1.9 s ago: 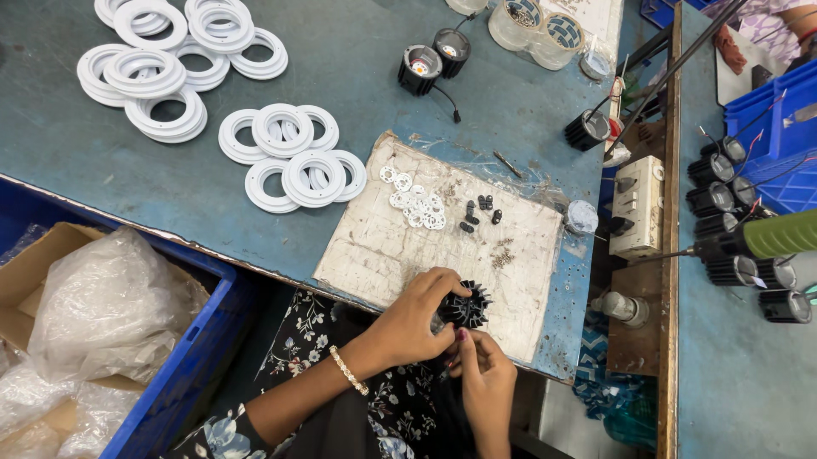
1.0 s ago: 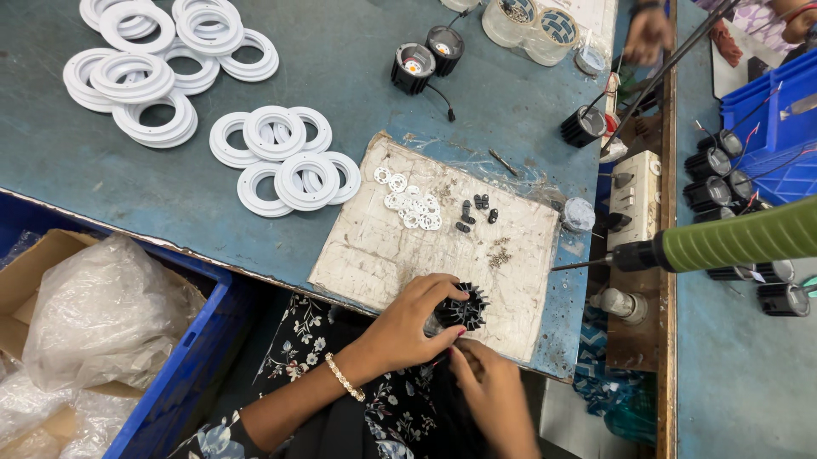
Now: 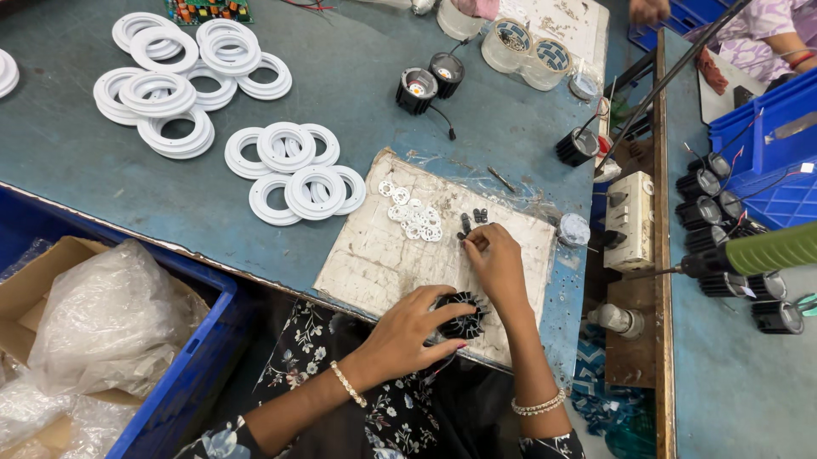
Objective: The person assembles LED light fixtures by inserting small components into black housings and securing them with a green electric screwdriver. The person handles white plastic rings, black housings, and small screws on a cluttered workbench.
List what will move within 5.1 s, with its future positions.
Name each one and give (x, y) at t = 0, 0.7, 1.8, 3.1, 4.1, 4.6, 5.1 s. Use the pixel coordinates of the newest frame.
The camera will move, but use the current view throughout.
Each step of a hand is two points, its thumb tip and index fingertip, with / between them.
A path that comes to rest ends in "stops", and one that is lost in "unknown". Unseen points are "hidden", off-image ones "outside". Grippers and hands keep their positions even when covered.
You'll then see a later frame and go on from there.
green electric screwdriver: (763, 251) (763, 251) (763, 251) (757, 219) (751, 247) (737, 225) (725, 263)
small black plastic clip: (462, 236) (468, 268) hidden hidden hidden hidden hidden
small metal screw: hidden hidden hidden (547, 264) (565, 276) (537, 267) (514, 318)
left hand: (463, 347)/(470, 310) (453, 323)/(457, 287) (461, 313)/(458, 310) (460, 298)/(463, 298) (460, 300)/(463, 298) (463, 305)/(467, 304) (458, 312)/(458, 309)
right hand: (465, 245)/(471, 239) (476, 277)/(477, 272) (469, 319)/(473, 313) (546, 267)/(545, 264) (563, 277)/(574, 279) outside/(804, 218) outside/(702, 268)

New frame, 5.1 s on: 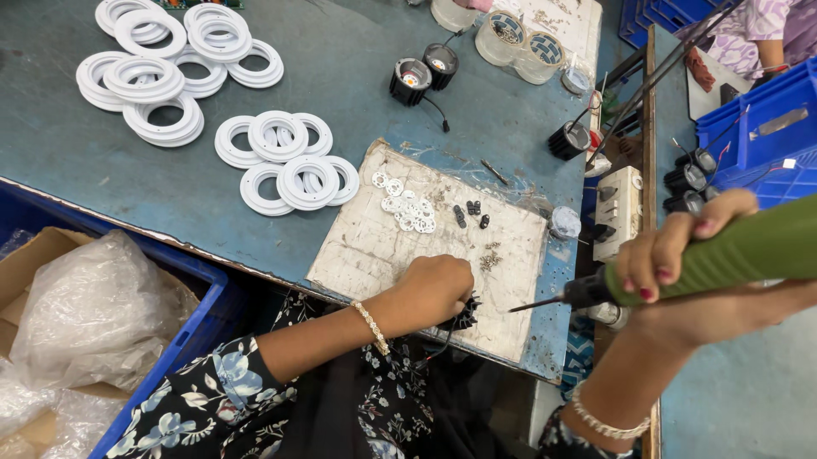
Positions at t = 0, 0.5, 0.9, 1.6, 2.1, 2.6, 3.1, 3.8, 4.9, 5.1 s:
green electric screwdriver: (721, 255) (677, 283) (662, 281) (689, 278) (715, 291) (728, 296) (734, 307) (719, 303) (656, 268) (653, 268)
small metal screw: hidden hidden hidden hidden hidden (494, 258) (496, 301) (486, 303) hidden hidden
left hand: (455, 305)/(455, 302) (456, 293)/(458, 299) (458, 296)/(457, 298) (460, 303)/(457, 299) (481, 261)/(477, 257) (490, 257)/(483, 255) (491, 306)/(495, 289) (484, 307)/(492, 282) (449, 345)/(473, 263) (448, 341)/(473, 263)
right hand: outside/(698, 260) (710, 347)/(595, 279) (701, 343)/(587, 277) (768, 345)/(629, 278) (791, 366)/(646, 288) (800, 372)/(659, 296) outside/(702, 294) outside/(683, 299) (711, 327)/(590, 269) (698, 330)/(587, 268)

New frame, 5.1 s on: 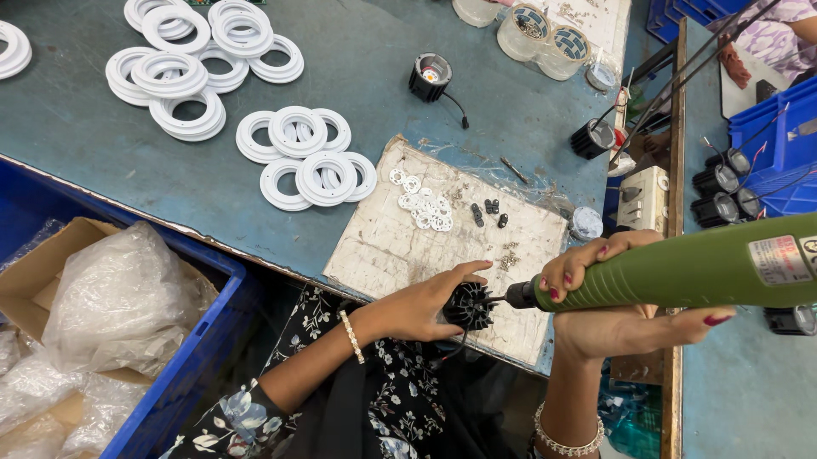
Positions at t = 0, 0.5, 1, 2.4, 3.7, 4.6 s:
green electric screwdriver: (677, 270) (663, 262) (656, 258) (674, 267) (677, 282) (637, 254)
left hand: (460, 339)/(488, 261) (461, 336)/(485, 257) (463, 337)/(482, 259) (462, 333)/(477, 262) (461, 330)/(474, 272) (462, 332)/(469, 268)
right hand: (724, 338)/(606, 269) (713, 325)/(589, 264) (691, 323)/(582, 256) (714, 338)/(619, 271) (633, 254)/(660, 259) (578, 239)/(605, 245)

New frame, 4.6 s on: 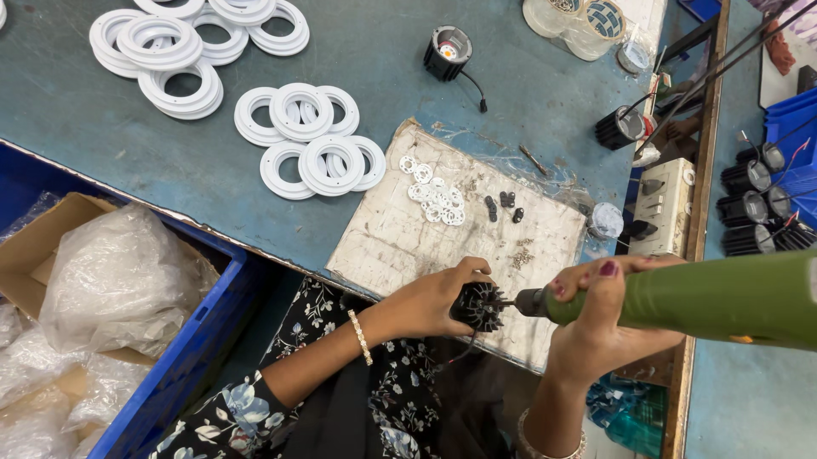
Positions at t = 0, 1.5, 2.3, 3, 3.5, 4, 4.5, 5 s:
black finned LED housing: (477, 306) (429, 124) (426, 75) (505, 29) stops
black finned LED housing: hidden (773, 295) (773, 295) (773, 295) (758, 277) (780, 353) (506, 358) (503, 321)
green electric screwdriver: (689, 297) outside stops
left hand: (470, 339)/(481, 272) (445, 93)/(445, 108) (428, 44)/(409, 68) (469, 220)/(472, 216) (457, 300)/(459, 287) (485, 313)/(484, 303) (521, 355)/(526, 340) (510, 341)/(500, 298)
right hand: (611, 261)/(640, 269) (569, 316)/(598, 314) (559, 307)/(571, 302) (670, 325)/(669, 329) (742, 259)/(792, 276) (798, 361)/(808, 357) (541, 363)/(529, 341) (507, 353)/(513, 331)

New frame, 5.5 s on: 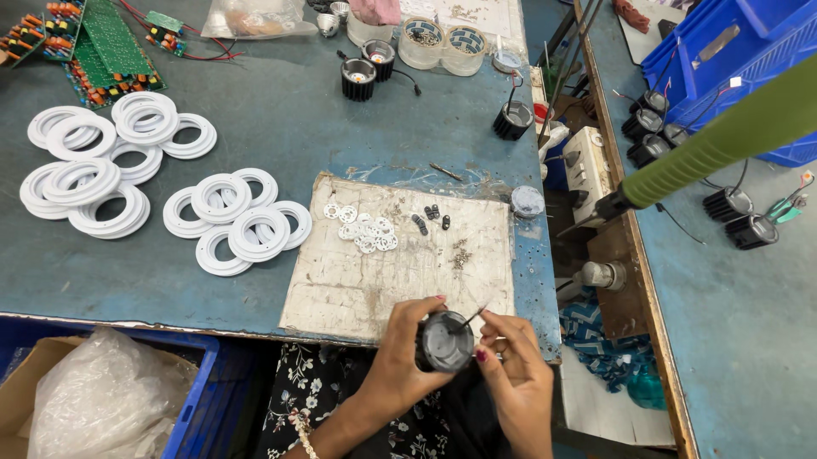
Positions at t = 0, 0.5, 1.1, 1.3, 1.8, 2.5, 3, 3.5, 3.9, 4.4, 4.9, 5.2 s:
black finned LED housing: (444, 342) (444, 359) (429, 338) (417, 315) (424, 302) (451, 330) (428, 318) (417, 326) (423, 309) (423, 303) stops
left hand: (460, 368)/(439, 301) (449, 403)/(447, 307) (430, 367)/(426, 295) (424, 320)/(414, 269) (425, 293)/(417, 252) (447, 367)/(452, 279) (415, 337)/(409, 266) (393, 297)/(403, 265) (417, 334)/(416, 260) (425, 306)/(421, 270) (425, 291)/(419, 279) (426, 295)/(425, 286)
right hand: (479, 351)/(489, 312) (465, 363)/(460, 356) (462, 343)/(458, 336) (477, 336)/(466, 321) (471, 307)/(461, 296) (475, 314)/(462, 297) (462, 297)/(451, 280) (459, 317)/(453, 303) (442, 281)/(446, 273) (440, 287)/(434, 277) (443, 292)/(448, 276) (448, 292)/(446, 280)

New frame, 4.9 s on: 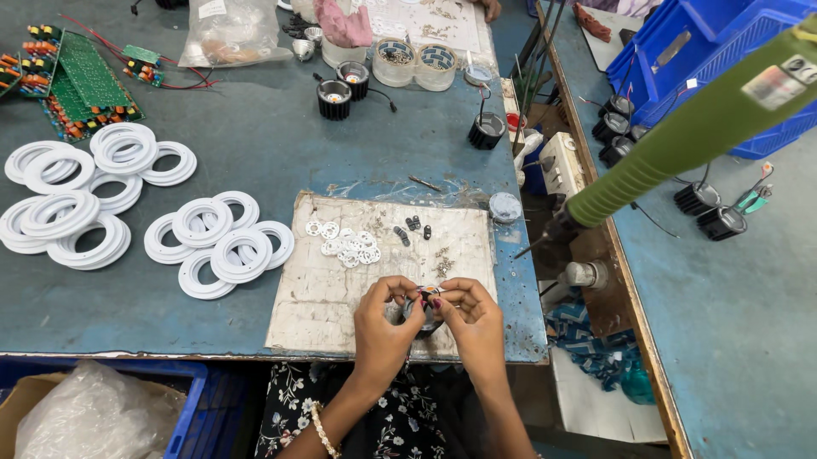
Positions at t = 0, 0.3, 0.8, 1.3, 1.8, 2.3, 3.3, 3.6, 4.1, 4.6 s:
small white LED holder disc: hidden hidden hidden hidden hidden (368, 252) (454, 297) (437, 301) (438, 302) (433, 311)
left hand: (419, 301)/(413, 290) (420, 304)/(419, 296) (424, 304)/(422, 298) (418, 308)/(423, 300) (419, 312)/(424, 312) (418, 309)/(423, 309) (417, 302)/(421, 304) (419, 306)/(426, 307) (424, 312)/(426, 312) (421, 315)/(421, 314)
right hand: (436, 300)/(440, 285) (441, 300)/(438, 288) (444, 301)/(439, 293) (442, 306)/(435, 302) (449, 300)/(437, 294) (371, 268)/(370, 248) (460, 302)/(455, 291) (447, 301)/(444, 291) (447, 301)/(443, 292) (426, 386)/(420, 377)

